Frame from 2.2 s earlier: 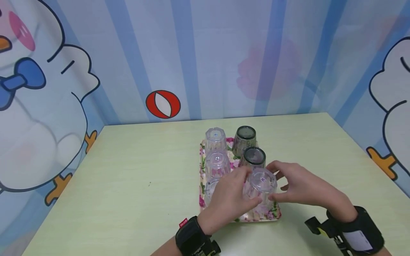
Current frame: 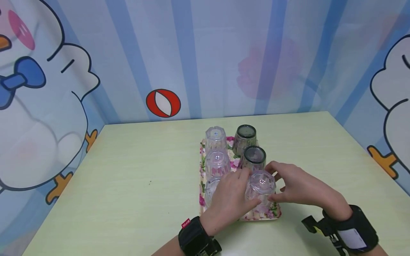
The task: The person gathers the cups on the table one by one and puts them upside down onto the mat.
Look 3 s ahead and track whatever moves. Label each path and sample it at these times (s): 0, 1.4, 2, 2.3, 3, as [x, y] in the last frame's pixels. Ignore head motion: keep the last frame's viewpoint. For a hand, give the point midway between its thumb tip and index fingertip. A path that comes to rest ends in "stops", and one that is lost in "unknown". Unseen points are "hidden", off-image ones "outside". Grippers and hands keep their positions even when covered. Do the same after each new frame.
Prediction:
left hand: [252, 181] [252, 181] [255, 180] [256, 179] [247, 167]

